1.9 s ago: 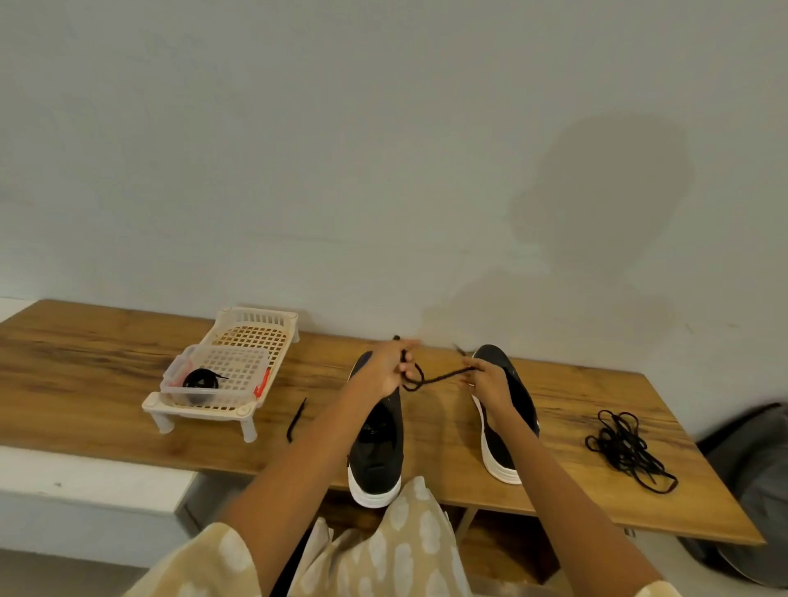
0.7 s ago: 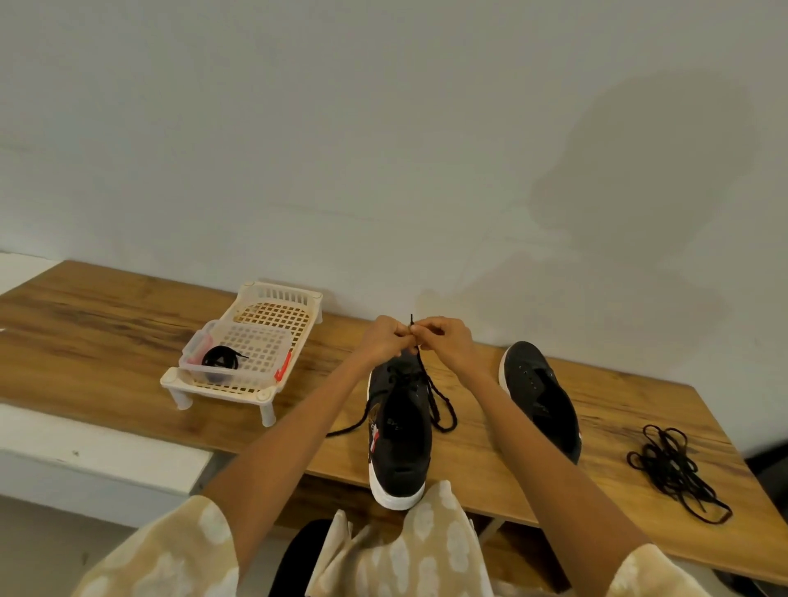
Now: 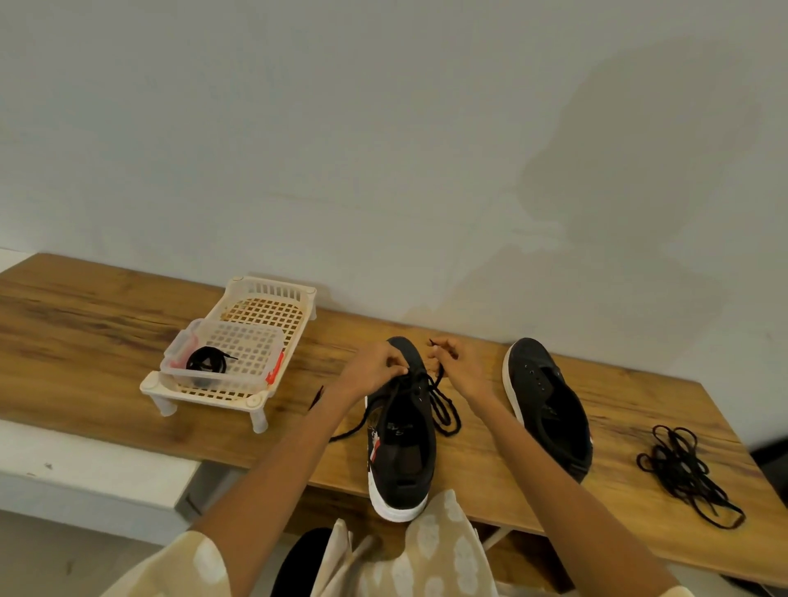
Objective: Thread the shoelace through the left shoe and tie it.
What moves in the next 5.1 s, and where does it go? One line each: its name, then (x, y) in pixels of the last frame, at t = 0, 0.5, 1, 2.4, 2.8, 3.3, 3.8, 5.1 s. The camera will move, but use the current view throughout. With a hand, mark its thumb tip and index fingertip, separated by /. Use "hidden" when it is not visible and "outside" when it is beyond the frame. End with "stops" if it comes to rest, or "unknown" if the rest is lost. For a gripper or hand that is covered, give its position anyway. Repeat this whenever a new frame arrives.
black shoelace: (425, 385) (409, 382) (404, 383) (389, 381) (388, 382) (386, 379) (390, 367) (372, 321)
left hand: (406, 369)/(406, 370) (398, 373)/(401, 369) (389, 382)/(398, 367) (379, 381)/(382, 373) (377, 382)/(381, 373) (380, 374)/(382, 372) (379, 343)/(382, 332) (347, 252)/(355, 254)
right hand: (437, 349)/(427, 346) (418, 374)/(408, 372) (407, 369)/(403, 370) (396, 374)/(392, 383) (393, 372)/(386, 372) (392, 371)/(394, 367) (391, 310)/(390, 319) (366, 288)/(366, 291)

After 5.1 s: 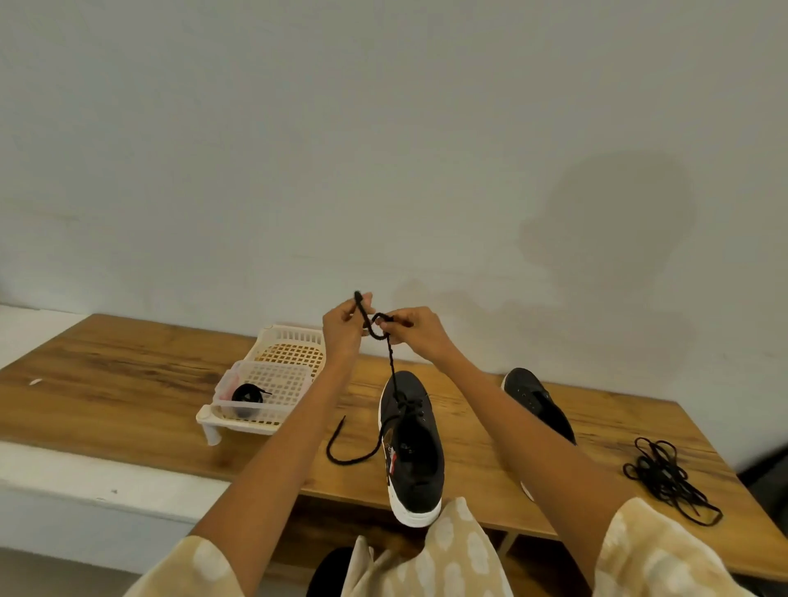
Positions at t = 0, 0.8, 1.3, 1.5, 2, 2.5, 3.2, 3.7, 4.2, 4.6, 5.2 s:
black shoelace: (389, 350) (397, 395) (399, 408) (409, 406) (424, 404) (432, 407) (430, 406) (447, 366) (448, 367) (456, 360) (430, 407)
left hand: (368, 298)/(375, 299) (388, 380)/(397, 381) (406, 385)/(407, 389) (409, 395)/(411, 400) (417, 402)/(421, 403) (421, 406)/(424, 414) (421, 408)/(431, 399) (445, 380)/(441, 386) (440, 323)/(447, 330) (413, 398)/(423, 393) (426, 414)/(410, 417)
right hand: (383, 324)/(382, 328) (401, 380)/(397, 384) (436, 404)/(414, 405) (433, 403)/(415, 406) (431, 402)/(436, 395) (434, 402)/(447, 400) (439, 407)/(435, 414) (497, 323)/(493, 322) (459, 327)/(452, 334) (484, 294)/(475, 297) (443, 406)/(445, 411)

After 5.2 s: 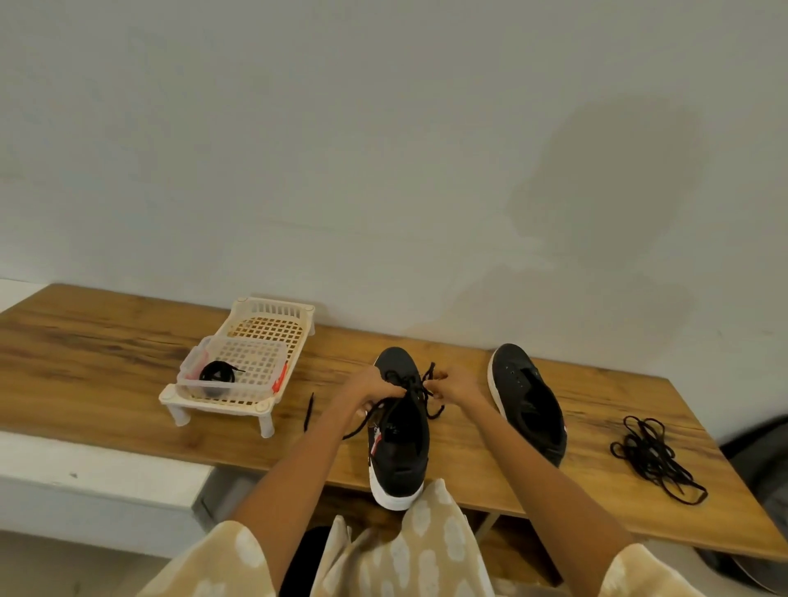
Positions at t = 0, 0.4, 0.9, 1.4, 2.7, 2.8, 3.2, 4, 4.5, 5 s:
black shoelace: (412, 386) (400, 383) (382, 390) (385, 393) (355, 349) (370, 338) (379, 377) (413, 394) stops
left hand: (408, 394)/(392, 396) (386, 386)/(379, 387) (379, 388)/(377, 395) (377, 391)/(384, 394) (354, 299)/(358, 307) (353, 319)/(357, 330) (382, 357)/(390, 356) (405, 394)/(408, 389) (410, 393)/(411, 398) (405, 388)/(408, 372)
right hand: (426, 385)/(429, 391) (409, 365)/(404, 363) (393, 387)/(390, 391) (397, 389)/(388, 382) (397, 315)/(396, 317) (393, 321)/(391, 326) (383, 359)/(389, 376) (416, 404)/(411, 401) (420, 403)/(414, 401) (421, 395)/(416, 405)

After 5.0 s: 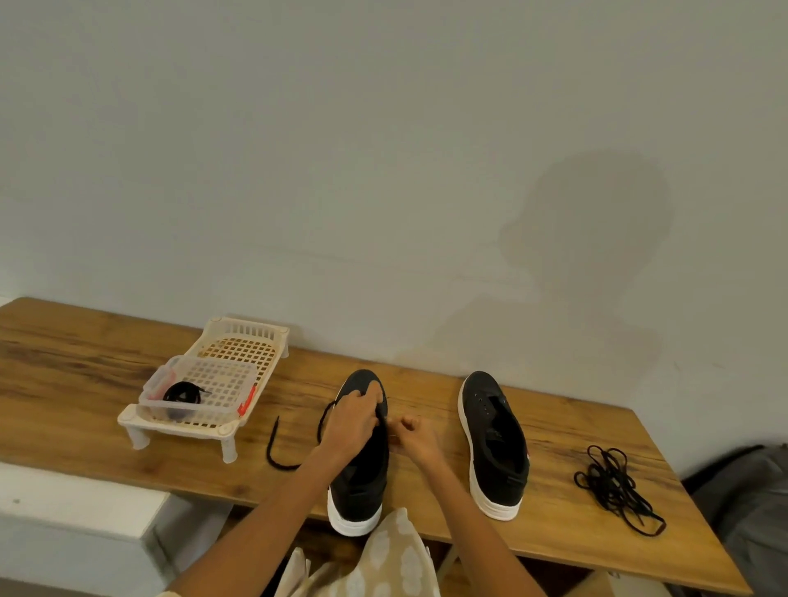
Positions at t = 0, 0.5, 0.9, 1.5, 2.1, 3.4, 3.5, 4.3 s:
black shoelace: (382, 416) (396, 396) (401, 377) (397, 399) (376, 412) (370, 406) stops
left hand: (372, 412)/(376, 397) (384, 406)/(387, 411) (416, 347)/(412, 354) (342, 396)/(353, 397) (354, 400)/(355, 391) (348, 403)/(347, 386) (349, 403)/(348, 386) (355, 409)/(362, 398)
right hand: (388, 419)/(382, 430) (422, 361)/(414, 369) (419, 380)/(413, 377) (431, 351)/(425, 356) (409, 437)/(415, 439) (398, 392)/(394, 400) (396, 394)/(393, 401) (385, 399)/(384, 403)

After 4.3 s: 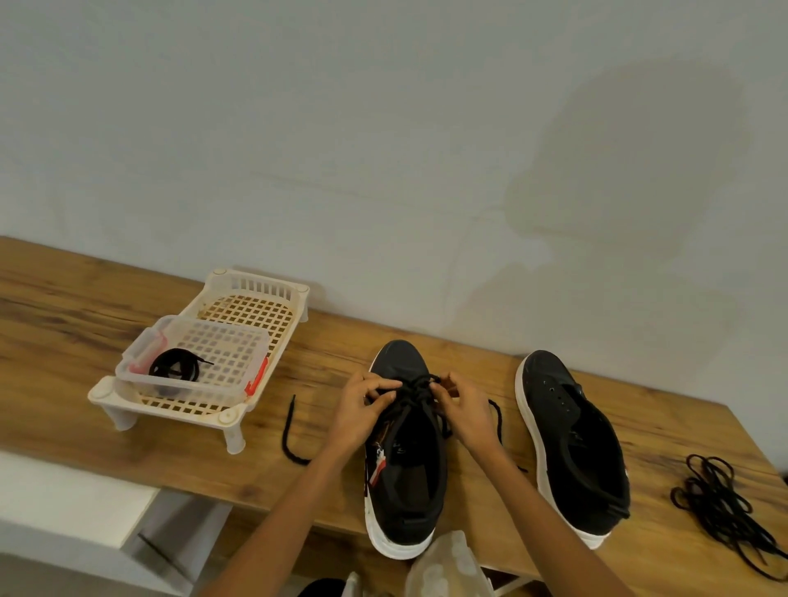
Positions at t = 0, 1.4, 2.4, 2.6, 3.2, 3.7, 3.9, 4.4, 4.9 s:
left hand: (393, 394)/(403, 381) (387, 403)/(396, 384) (377, 385)/(386, 390) (385, 391)/(372, 379) (391, 401)/(380, 399) (383, 390)/(388, 402) (381, 398)/(385, 409) (380, 401)/(388, 408) (385, 408)/(397, 398)
right hand: (432, 383)/(430, 387) (429, 387)/(428, 378) (420, 393)/(412, 385) (431, 383)/(429, 384) (436, 384)/(436, 391) (427, 389)/(421, 387) stops

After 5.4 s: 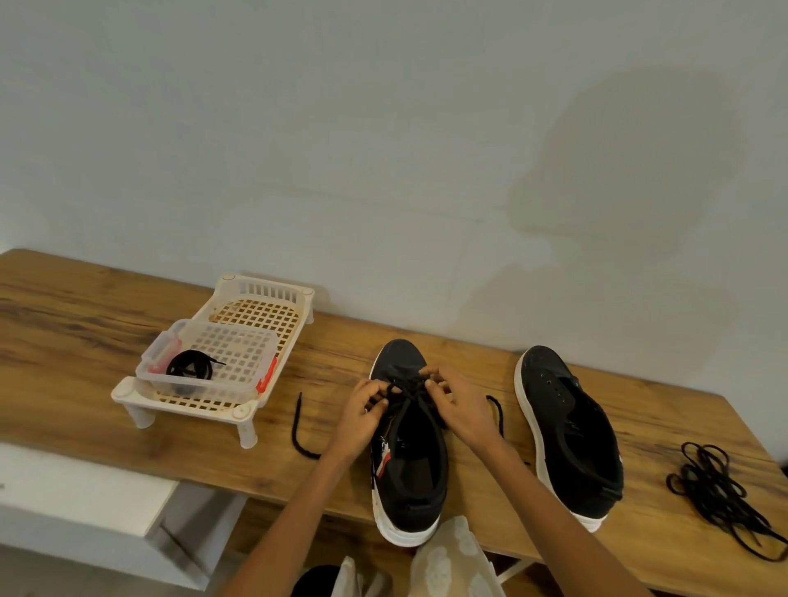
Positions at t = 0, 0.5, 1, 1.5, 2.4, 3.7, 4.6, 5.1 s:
left hand: (384, 401)/(399, 393) (381, 406)/(399, 394) (394, 402)/(391, 404) (382, 404)/(389, 407) (382, 404)/(392, 395) (383, 394)/(392, 394) (391, 403)/(391, 394) (392, 405)/(392, 404)
right hand: (425, 380)/(417, 374) (434, 377)/(430, 387) (432, 392)/(420, 378) (423, 393)/(416, 387) (428, 398)/(424, 397) (427, 401)/(420, 395) (443, 399)/(446, 416) (441, 399)/(441, 417)

